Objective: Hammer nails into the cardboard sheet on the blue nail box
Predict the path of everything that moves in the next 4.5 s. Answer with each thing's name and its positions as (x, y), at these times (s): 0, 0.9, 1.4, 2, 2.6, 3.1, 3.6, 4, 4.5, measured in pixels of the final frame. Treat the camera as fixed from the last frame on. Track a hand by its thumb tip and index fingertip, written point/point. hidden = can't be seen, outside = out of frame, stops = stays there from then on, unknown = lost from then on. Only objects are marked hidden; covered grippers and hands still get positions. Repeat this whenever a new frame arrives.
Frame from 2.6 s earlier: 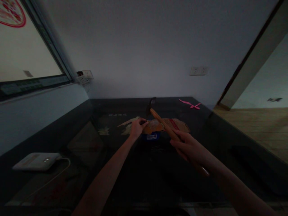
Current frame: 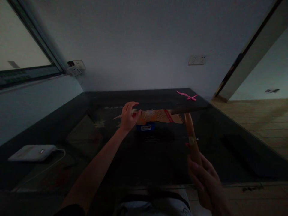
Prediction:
wooden-handled hammer: (191, 133) (182, 131) (183, 132) (174, 124) (171, 120) (161, 118) (160, 117) (161, 118) (160, 121)
left hand: (140, 111)/(138, 105) (151, 141)/(151, 141) (153, 138)/(153, 137) (143, 110)/(142, 109) (143, 113)/(143, 111) stops
right hand: (190, 160)/(188, 146) (182, 149)/(180, 138) (182, 151)/(180, 140) (175, 146)/(172, 133) (171, 138)/(168, 126) (161, 129)/(156, 124) (161, 129)/(158, 126) (161, 130)/(158, 126) (161, 132)/(157, 127)

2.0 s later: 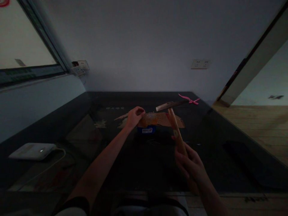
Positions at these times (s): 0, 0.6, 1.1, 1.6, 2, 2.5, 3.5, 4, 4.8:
wooden-handled hammer: (176, 129) (173, 125) (163, 123) (163, 122) (163, 123) (162, 126) (162, 122) (161, 125) (161, 128)
right hand: (177, 152)/(173, 138) (173, 144)/(170, 131) (163, 134)/(158, 129) (163, 134)/(160, 131) (163, 136)/(160, 131) (163, 137)/(159, 132) (162, 136)/(159, 127) (162, 138)/(158, 133) (161, 141)/(157, 132)

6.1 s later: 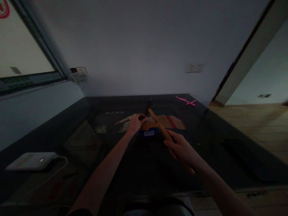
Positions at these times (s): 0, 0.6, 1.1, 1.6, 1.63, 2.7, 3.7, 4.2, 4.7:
wooden-handled hammer: (162, 129) (162, 128) (162, 128) (168, 122) (168, 121) (199, 146) (194, 145) (191, 145) (190, 146)
small metal nail: hidden hidden hidden hidden hidden hidden (157, 146) (155, 140) (154, 140)
left hand: (146, 119)/(146, 118) (147, 119)/(146, 117) (146, 119)/(146, 118) (147, 119)/(146, 117) (148, 119)/(146, 116) (155, 148)/(155, 146) (153, 145)/(154, 144) (152, 138)/(150, 136) (152, 139)/(151, 133)
right hand: (164, 141)/(159, 133) (163, 141)/(158, 132) (164, 140)/(159, 131) (170, 139)/(166, 130) (170, 139)/(166, 130) (201, 168)/(194, 152) (196, 165)/(191, 152) (193, 165)/(189, 152) (193, 164)/(188, 152)

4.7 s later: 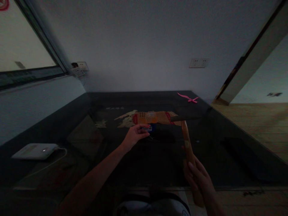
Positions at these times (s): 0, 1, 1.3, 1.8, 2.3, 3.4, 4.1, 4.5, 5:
wooden-handled hammer: (187, 142) (185, 140) (185, 141) (184, 141) (183, 140) (164, 118) stops
small metal nail: (150, 136) (144, 108) (146, 111) (145, 113) stops
left hand: (149, 135)/(148, 128) (145, 107)/(144, 105) (146, 108)/(145, 108) (146, 110)/(145, 111) (146, 112)/(146, 111) stops
right hand: (188, 160)/(185, 148) (186, 161)/(184, 150) (186, 161)/(183, 150) (185, 160)/(182, 151) (184, 160)/(183, 152) (166, 129)/(162, 126) (165, 132)/(160, 128) (166, 132)/(162, 126) (166, 133)/(162, 126)

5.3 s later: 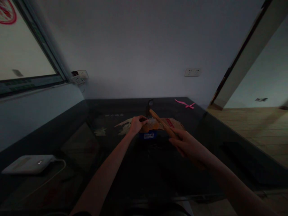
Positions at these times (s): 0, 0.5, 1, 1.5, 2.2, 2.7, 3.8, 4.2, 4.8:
wooden-handled hammer: (166, 128) (166, 128) (165, 129) (167, 126) (167, 129) (168, 125) (187, 139) stops
left hand: (147, 121)/(147, 120) (147, 121)/(147, 120) (147, 121)/(146, 118) (147, 121)/(146, 117) (147, 121)/(146, 116) (148, 121)/(146, 117) (153, 150)/(154, 148) (154, 149)/(153, 148) (157, 146)/(159, 145)
right hand: (169, 141)/(164, 133) (168, 140)/(162, 132) (168, 141)/(164, 138) (169, 139)/(163, 132) (169, 141)/(164, 137) (170, 139)/(166, 131) (190, 159)/(186, 148) stops

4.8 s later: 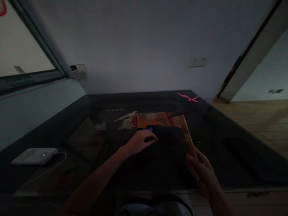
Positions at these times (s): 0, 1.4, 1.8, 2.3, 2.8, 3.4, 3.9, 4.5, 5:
wooden-handled hammer: (186, 135) (175, 123) (170, 118) (165, 122) (165, 121) (167, 123) (169, 121) (166, 124) (166, 122)
small metal nail: (156, 140) (147, 115) stops
left hand: (154, 142)/(156, 141) (147, 115)/(147, 114) stops
right hand: (186, 155)/(185, 145) (177, 141)/(175, 131) (172, 133)/(167, 124) (167, 135)/(162, 131) (167, 135)/(162, 127) (170, 135)/(165, 125) (170, 134)/(164, 124) (168, 136)/(163, 129) (168, 135)/(164, 125)

